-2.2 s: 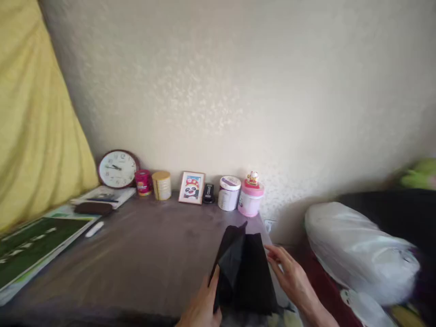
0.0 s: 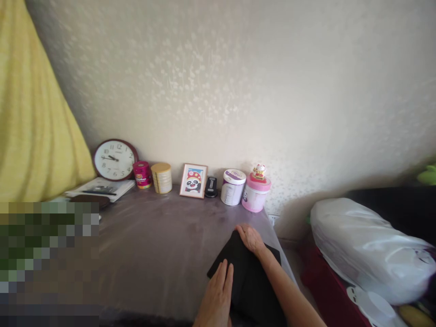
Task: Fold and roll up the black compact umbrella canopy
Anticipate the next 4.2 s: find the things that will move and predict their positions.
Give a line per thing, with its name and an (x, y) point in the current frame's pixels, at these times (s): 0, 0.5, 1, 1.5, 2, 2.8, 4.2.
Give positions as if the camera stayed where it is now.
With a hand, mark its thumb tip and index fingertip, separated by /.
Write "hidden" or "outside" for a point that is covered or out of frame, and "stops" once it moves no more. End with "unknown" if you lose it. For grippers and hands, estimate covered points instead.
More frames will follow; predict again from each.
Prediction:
left hand: (220, 320)/(230, 266) (222, 321)/(230, 267) (221, 320)/(229, 266) (221, 318)/(227, 265) (221, 309)/(216, 261) (225, 321)/(227, 266) (220, 317)/(224, 267)
right hand: (237, 226)/(235, 232) (282, 254)/(275, 253) (268, 262)/(263, 257) (237, 241)/(237, 240) (230, 243)/(231, 237) (228, 257)/(221, 254) unknown

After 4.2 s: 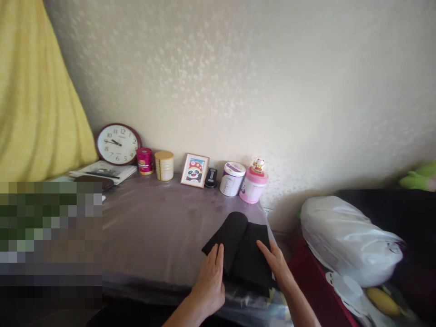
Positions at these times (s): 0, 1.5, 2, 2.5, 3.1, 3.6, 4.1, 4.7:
left hand: (216, 285)/(222, 246) (227, 278)/(228, 249) (218, 279)/(225, 244) (219, 281)/(225, 245) (214, 285)/(224, 245) (214, 288)/(223, 248) (213, 288)/(219, 252) (228, 279)/(232, 255)

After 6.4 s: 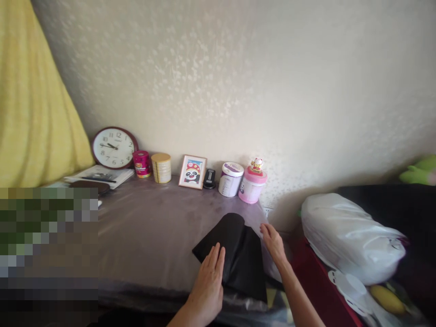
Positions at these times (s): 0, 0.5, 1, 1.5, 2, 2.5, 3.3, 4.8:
black compact umbrella: (233, 255) (234, 254) (233, 254) (231, 253) (227, 252) (225, 252) (227, 253) (246, 251)
left hand: (212, 287)/(224, 250) (213, 283)/(223, 248) (212, 282)/(222, 248) (211, 283)/(219, 248) (213, 283)/(221, 250) (208, 275)/(211, 249) (205, 287)/(220, 249) (212, 268)/(216, 248)
right hand: (261, 226)/(258, 227) (262, 240)/(259, 244) (259, 241)/(260, 250) (251, 219)/(247, 229) (229, 214)/(228, 214) (222, 219)/(221, 218) (224, 219)/(219, 218) unknown

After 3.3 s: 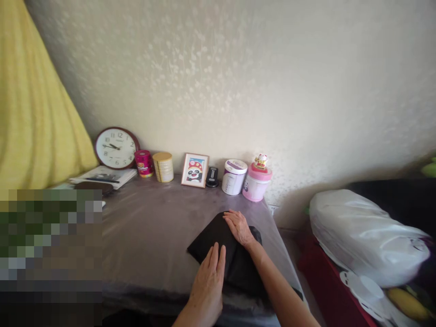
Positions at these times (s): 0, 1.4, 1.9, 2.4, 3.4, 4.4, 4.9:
black compact umbrella: (230, 253) (249, 254) (242, 252) (244, 257) (244, 259) (238, 260) (239, 262)
left hand: (208, 290)/(223, 249) (213, 272)/(218, 250) (220, 280)/(221, 247) (215, 285)/(216, 246) (215, 288)/(218, 249) (215, 296)/(225, 250) (215, 302)/(225, 252)

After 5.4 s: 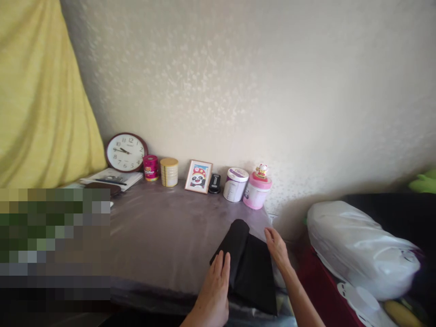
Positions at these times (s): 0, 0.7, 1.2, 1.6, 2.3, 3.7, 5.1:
left hand: (219, 300)/(228, 256) (216, 299)/(228, 256) (218, 301)/(227, 256) (218, 299)/(225, 256) (228, 277)/(223, 247) (218, 290)/(230, 255) (217, 292)/(227, 251)
right hand: (265, 231)/(263, 231) (259, 250)/(259, 246) (239, 226)/(238, 224) (232, 225)/(232, 222) (232, 225)/(233, 222) (227, 242)/(220, 244) (266, 243)/(262, 244)

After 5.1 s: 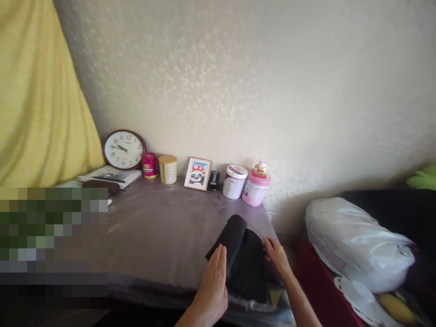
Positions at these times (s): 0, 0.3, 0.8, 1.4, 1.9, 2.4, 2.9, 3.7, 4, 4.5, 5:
left hand: (216, 286)/(226, 247) (216, 286)/(226, 248) (217, 290)/(225, 249) (214, 285)/(221, 251) (216, 284)/(217, 251) (219, 279)/(212, 241) (219, 283)/(225, 247) (213, 287)/(220, 249) (215, 285)/(221, 250) (215, 283)/(221, 246) (215, 285)/(219, 246)
right hand: (264, 239)/(260, 240) (259, 240)/(257, 242) (243, 225)/(241, 228) (231, 222)/(232, 219) (228, 222)/(227, 224) (227, 223)/(225, 226) (226, 223)/(224, 226) (230, 216)/(225, 215) (223, 232)/(217, 234) (257, 227)/(254, 228) (255, 238)/(254, 240)

